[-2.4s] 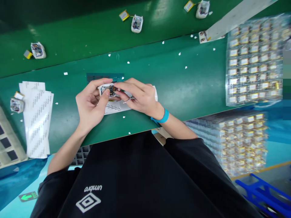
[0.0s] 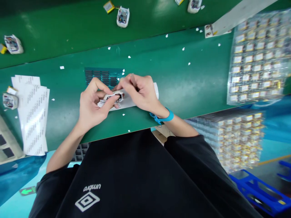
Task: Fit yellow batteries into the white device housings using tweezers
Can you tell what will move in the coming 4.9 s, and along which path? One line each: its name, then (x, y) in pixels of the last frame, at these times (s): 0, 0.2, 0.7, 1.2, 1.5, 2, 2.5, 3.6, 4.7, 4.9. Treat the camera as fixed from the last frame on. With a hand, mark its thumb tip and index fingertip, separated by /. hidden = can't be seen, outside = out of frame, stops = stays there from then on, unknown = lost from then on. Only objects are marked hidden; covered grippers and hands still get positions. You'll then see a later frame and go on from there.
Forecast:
metal tweezers: (137, 87) (141, 84) (132, 78) (137, 71) (135, 78) (137, 76) (136, 77) (132, 80) (123, 99) (121, 101)
white housing with yellow battery: (114, 97) (106, 101) (107, 101) (105, 97) (112, 102) (113, 97) (113, 94) (110, 98) (91, 76) (92, 77)
left hand: (119, 98)/(111, 95) (110, 99)/(113, 96) (109, 99)/(114, 95) (109, 95)/(112, 89) (121, 105)/(122, 90) (123, 104)/(123, 85) (120, 98)/(121, 85) (114, 91)/(119, 89) (98, 75)/(89, 79) (99, 75)/(90, 80)
right hand: (122, 82)/(116, 90) (138, 70)/(125, 90) (121, 77)/(122, 89) (129, 68)/(126, 79) (125, 76)/(124, 86) (127, 75)/(125, 85) (125, 80)/(123, 87) (128, 79)/(118, 72) (118, 99)/(108, 98) (116, 100)/(106, 100)

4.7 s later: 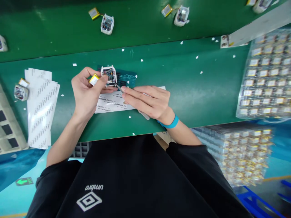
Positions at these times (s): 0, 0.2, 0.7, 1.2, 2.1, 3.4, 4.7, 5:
metal tweezers: (133, 102) (131, 103) (133, 103) (134, 101) hidden (136, 98) (140, 104) (142, 103)
white housing with yellow battery: (108, 76) (109, 77) (113, 78) (111, 77) (37, 33) stops
white housing with yellow battery: (107, 24) (107, 24) (107, 24) (107, 24) (87, 29) (121, 89) (124, 97) (123, 96)
left hand: (111, 75)/(101, 78) (112, 75)/(102, 79) (119, 83)/(111, 74) (118, 83)/(109, 75) (91, 44)/(88, 25) (128, 85)/(123, 83) (132, 95)/(131, 91) (129, 94)/(130, 90)
right hand: (127, 101)/(118, 99) (126, 102)/(116, 101) (126, 101)/(119, 98) (127, 101)/(123, 94) (142, 93)/(132, 86) (131, 88)/(128, 85) (135, 89)/(129, 86) (133, 92)/(129, 86)

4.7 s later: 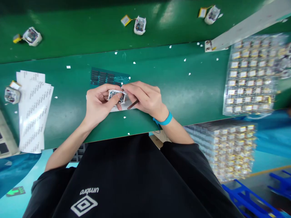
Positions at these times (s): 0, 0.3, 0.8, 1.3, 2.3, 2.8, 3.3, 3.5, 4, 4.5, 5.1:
metal tweezers: (133, 104) (135, 103) (137, 99) (133, 103) (128, 105) (130, 105) (134, 95) (138, 92) (136, 83) (139, 80) (145, 78)
white housing with yellow battery: (117, 97) (115, 96) (117, 97) (116, 95) (116, 98) (117, 98) (119, 101) (120, 99) (111, 104) (112, 105) (123, 95)
left hand: (125, 95)/(124, 92) (122, 95)/(123, 91) (124, 95)/(124, 93) (122, 94)/(118, 90) (122, 91)/(114, 96) (124, 92)/(115, 95) (124, 97)/(114, 99) (122, 99)/(117, 95) (114, 102)/(116, 100) (115, 103)/(114, 103) (128, 103)/(127, 88)
right hand: (128, 90)/(122, 87) (126, 93)/(122, 87) (127, 90)/(124, 90) (130, 91)/(120, 87) (127, 94)/(117, 88) (125, 96)/(117, 91) (119, 93)/(119, 95) (126, 89)/(121, 94) (124, 86)/(125, 91) (127, 80)/(126, 90) (134, 79)/(128, 88)

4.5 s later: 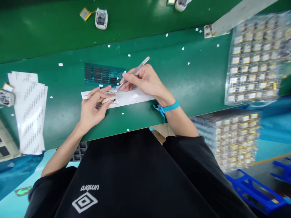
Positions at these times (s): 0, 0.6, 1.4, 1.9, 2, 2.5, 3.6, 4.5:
metal tweezers: (133, 73) (139, 70) (137, 70) (139, 68) (132, 72) (128, 84) (124, 98) (130, 99)
white housing with yellow battery: (106, 101) (115, 89) (114, 88) (101, 81) (103, 83) (110, 89) (95, 76) (99, 77)
left hand: (111, 100)/(110, 99) (124, 98)/(121, 82) (122, 94)/(119, 80) (103, 83)/(104, 77) (105, 85)/(107, 81) (111, 90)/(113, 87) (98, 74)/(90, 77) (105, 75)/(95, 82)
right hand: (120, 73)/(121, 85) (126, 70)/(122, 82) (124, 68)/(121, 81) (125, 70)/(124, 83) (121, 74)/(122, 85) (121, 80)/(115, 79) (116, 96)/(105, 94) (119, 98)/(110, 92)

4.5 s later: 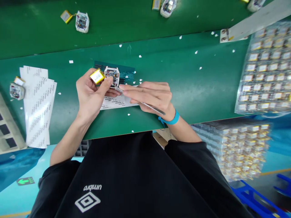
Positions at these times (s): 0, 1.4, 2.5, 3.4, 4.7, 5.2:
metal tweezers: (140, 101) hidden (143, 93) (136, 93) hidden (145, 82)
white housing with yellow battery: (112, 77) (21, 26) stops
white housing with yellow battery: (82, 22) hidden (128, 88) (118, 95) (122, 95) (116, 97)
left hand: (117, 75)/(105, 81) (108, 62)/(107, 58) (130, 81)/(124, 87) (123, 91)/(126, 90) (126, 90)/(119, 93) (118, 94)/(115, 93)
right hand: (128, 99)/(121, 92) (142, 77)/(131, 71) (133, 87)/(133, 87) (137, 86)/(125, 86) (124, 89)/(123, 90) (143, 67)/(130, 90)

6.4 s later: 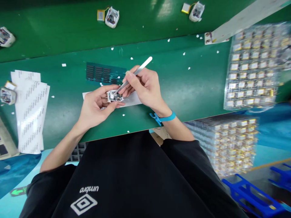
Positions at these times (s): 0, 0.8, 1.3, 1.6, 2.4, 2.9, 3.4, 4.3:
metal tweezers: (134, 74) (138, 73) (138, 73) (137, 75) (129, 85) (138, 72) (117, 86) (118, 105)
white housing with yellow battery: (115, 96) (118, 97) (119, 98) (119, 99) (108, 86) (86, 66) (98, 72) (98, 79)
left hand: (122, 104)/(120, 89) (126, 104)/(125, 89) (125, 105)/(126, 89) (122, 98)/(124, 90) (108, 87)/(114, 85) (90, 68)/(89, 63) (100, 77)/(98, 70) (101, 79)/(87, 88)
right hand: (125, 71)/(125, 82) (130, 69)/(128, 82) (128, 70)/(128, 82) (129, 72)/(126, 83) (121, 83)/(117, 82) (132, 78)/(124, 68) (121, 96)/(111, 88) (113, 106)/(105, 103)

